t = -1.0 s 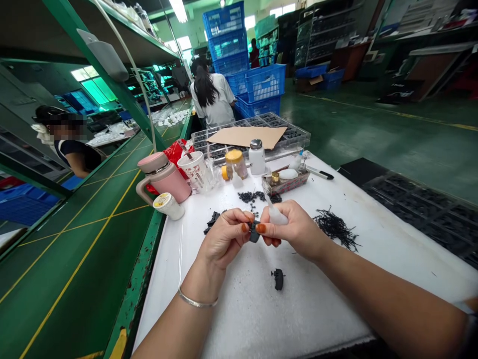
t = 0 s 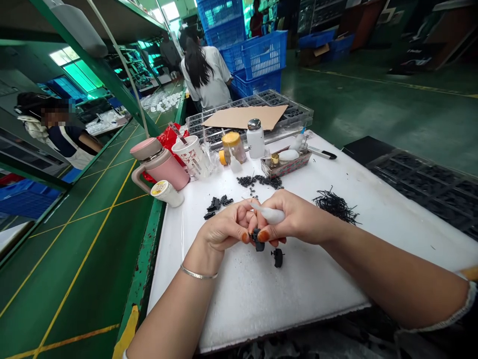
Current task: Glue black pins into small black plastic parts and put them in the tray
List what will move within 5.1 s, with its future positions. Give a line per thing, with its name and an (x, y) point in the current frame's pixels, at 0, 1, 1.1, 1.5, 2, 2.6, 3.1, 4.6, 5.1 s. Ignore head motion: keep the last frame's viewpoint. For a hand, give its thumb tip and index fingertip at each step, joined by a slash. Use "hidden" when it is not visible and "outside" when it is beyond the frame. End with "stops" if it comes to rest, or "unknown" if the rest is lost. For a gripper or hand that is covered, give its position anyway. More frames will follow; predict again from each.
white glue bottle with needle tip: (271, 214) (267, 213) (269, 207) (273, 221) (329, 150) (343, 223) (350, 211) hidden hidden
small black plastic part: (258, 240) (253, 236) (255, 230) (266, 236) (240, 237) stops
left hand: (251, 241)/(257, 217) (251, 238)/(245, 217) (251, 232)/(247, 215) (216, 194)/(211, 189) (227, 204)/(231, 201) (238, 193)/(235, 185) (235, 196)/(234, 183) unknown
right hand: (258, 241)/(266, 239) (252, 234)/(260, 233) (256, 228)/(265, 227) (273, 244)/(276, 240) (297, 157)/(306, 164) (349, 231)/(340, 231) (346, 216)/(341, 219) unknown

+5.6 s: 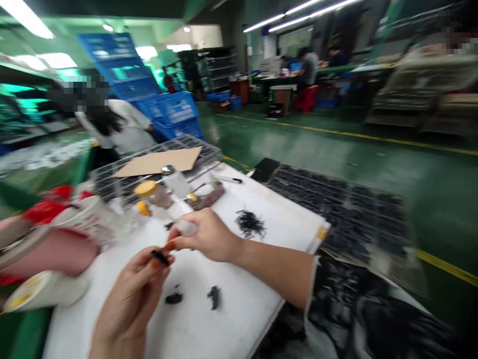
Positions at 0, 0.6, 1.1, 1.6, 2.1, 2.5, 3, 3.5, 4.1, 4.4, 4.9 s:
white glue bottle with needle tip: (186, 228) (187, 241) (180, 259) (187, 236) (184, 247) (189, 229) (213, 233) (225, 240) (174, 260) (173, 264) (167, 266)
small black plastic part: (160, 257) (156, 262) (164, 259) (161, 251) (160, 256) (148, 256) (108, 268) (109, 279) (127, 270) (133, 268) (129, 267)
thin metal pick tool: (244, 245) (244, 245) (244, 245) (244, 245) (244, 245) (244, 245) (244, 245) (215, 241) (166, 255) (169, 255) (165, 254)
thin black pin: hidden (153, 257) hidden hidden hidden hidden (198, 262) stops
left hand: (167, 264)/(163, 247) (157, 260)/(158, 253) (165, 258)/(165, 252) (167, 255)/(164, 249) (167, 258)/(165, 252) (153, 259)/(151, 252) (107, 275)/(106, 262) (114, 281)/(112, 265) (137, 275)/(131, 262) (132, 270)/(136, 261) (131, 270)/(131, 263)
right hand: (162, 248)/(167, 244) (166, 252)/(169, 253) (175, 253)/(170, 259) (170, 248)/(176, 253) (172, 251)/(172, 255) (166, 239)/(172, 240) (219, 242)/(215, 247) (209, 251)/(214, 254) (158, 267)/(157, 272) (166, 263)/(164, 266) (162, 267)/(165, 269)

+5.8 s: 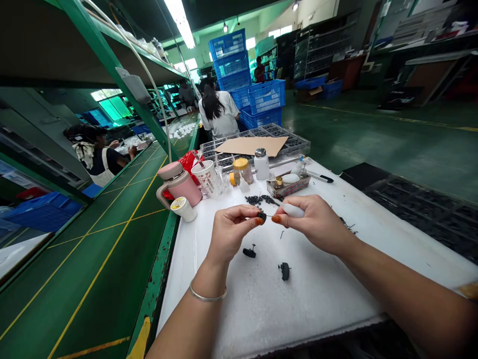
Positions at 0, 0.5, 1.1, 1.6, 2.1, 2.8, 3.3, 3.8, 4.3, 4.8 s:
white glue bottle with needle tip: (292, 209) (294, 214) (294, 218) (296, 215) (299, 216) (317, 224) (292, 226) (292, 208) (268, 194) (262, 197)
small black plastic part: (261, 215) (261, 214) (266, 219) (266, 219) (261, 214) (227, 199) (240, 203) (238, 204) (238, 204) (244, 205)
thin metal pick tool: (272, 216) (278, 218) (279, 225) (279, 224) (275, 221) (288, 223) (305, 256) stops
thin black pin: (282, 234) (282, 234) (282, 234) (282, 234) (282, 234) (282, 234) (282, 234) (277, 199) (246, 199) hidden
left hand: (265, 220)/(261, 215) (264, 217)/(260, 212) (268, 223)/(264, 218) (269, 224)/(265, 217) (264, 215)/(260, 210) (235, 204)/(228, 200) (241, 204)/(241, 200) (239, 204)/(238, 201) (240, 202)/(242, 198) (246, 206)/(247, 200)
right hand: (272, 217)/(284, 224) (278, 229)/(284, 222) (282, 229)/(286, 235) (282, 225)/(288, 233) (278, 226)/(281, 230) (290, 228)/(298, 239) (287, 230)/(282, 229) (281, 215)/(284, 220) (256, 202)/(253, 201) (255, 203)/(252, 204)

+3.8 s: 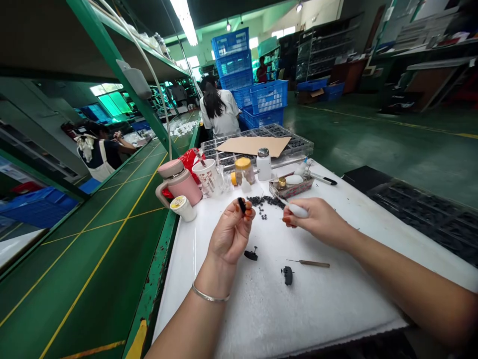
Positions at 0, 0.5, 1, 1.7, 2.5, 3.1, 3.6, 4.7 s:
white glue bottle with needle tip: (297, 210) (274, 196) (268, 198) (274, 200) (304, 185) (306, 190) (304, 191) (308, 187)
small black plastic part: (242, 205) (242, 205) (248, 206) (253, 209) stops
thin black pin: (282, 200) (251, 200) hidden hidden hidden hidden hidden hidden
left hand: (243, 205)/(242, 201) (243, 203)/(246, 199) (250, 207)/(251, 201) (255, 210)/(251, 210) (255, 217)/(254, 203) (252, 216)/(251, 206) stops
right hand: (286, 217)/(289, 222) (262, 203)/(259, 202) (260, 204)/(257, 205) (260, 210)/(261, 206) (294, 187)/(286, 177) (296, 192)/(299, 187) (296, 191)/(297, 191) (300, 189)/(300, 187)

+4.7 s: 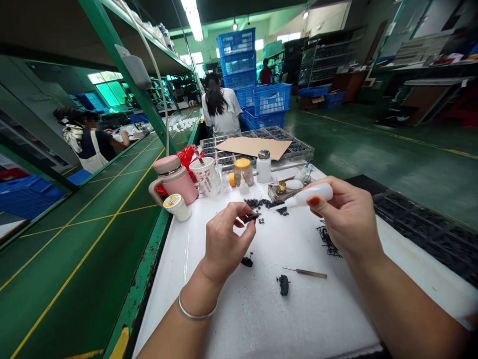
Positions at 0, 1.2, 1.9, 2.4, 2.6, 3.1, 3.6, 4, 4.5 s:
white glue bottle with needle tip: (312, 194) (292, 208) (299, 208) (300, 208) (300, 208) (315, 196) (285, 213) (287, 222) (313, 199)
small black plastic part: (252, 217) (251, 213) (253, 214) (253, 214) (253, 214) (252, 214) (259, 215) (267, 220) (293, 206)
left hand: (251, 222)/(251, 213) (256, 216)/(238, 202) (257, 217)/(240, 203) (257, 217)/(240, 204) (257, 217)/(240, 204) (257, 217)/(240, 203) (263, 221)/(241, 195) (270, 224)/(250, 197) (256, 216)/(254, 214)
right hand: (304, 196)/(304, 194) (288, 211)/(280, 197) (285, 215)/(290, 205) (285, 215)/(291, 205) (286, 216)/(291, 205) (299, 200)/(305, 192) (266, 220)/(266, 213) (270, 218)/(275, 226) (293, 196)/(304, 210)

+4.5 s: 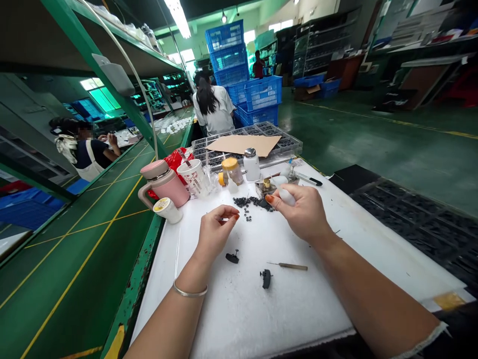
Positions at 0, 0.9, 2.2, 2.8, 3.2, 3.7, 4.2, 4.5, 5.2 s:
white glue bottle with needle tip: (286, 196) (273, 200) (259, 230) (258, 228) (257, 225) (256, 224) (255, 227) (255, 228) (260, 227)
small black plastic part: (268, 204) (256, 206) (239, 245) (239, 245) (240, 243) (239, 243) (236, 243) (238, 249) (240, 246)
left hand: (239, 216)/(238, 213) (246, 215)/(244, 215) (232, 235)/(229, 231) (234, 237)/(230, 233) (235, 237)/(230, 232) (237, 237)/(231, 231) (234, 238)/(228, 233) (233, 243)/(231, 239) (229, 242)/(230, 216)
right hand: (268, 194)/(279, 208) (255, 203)/(266, 214) (236, 240)/(249, 251) (236, 241)/(248, 251) (237, 238)/(248, 249) (237, 238)/(250, 248) (234, 238)/(246, 248) (236, 244)/(252, 250) (240, 242)/(257, 251)

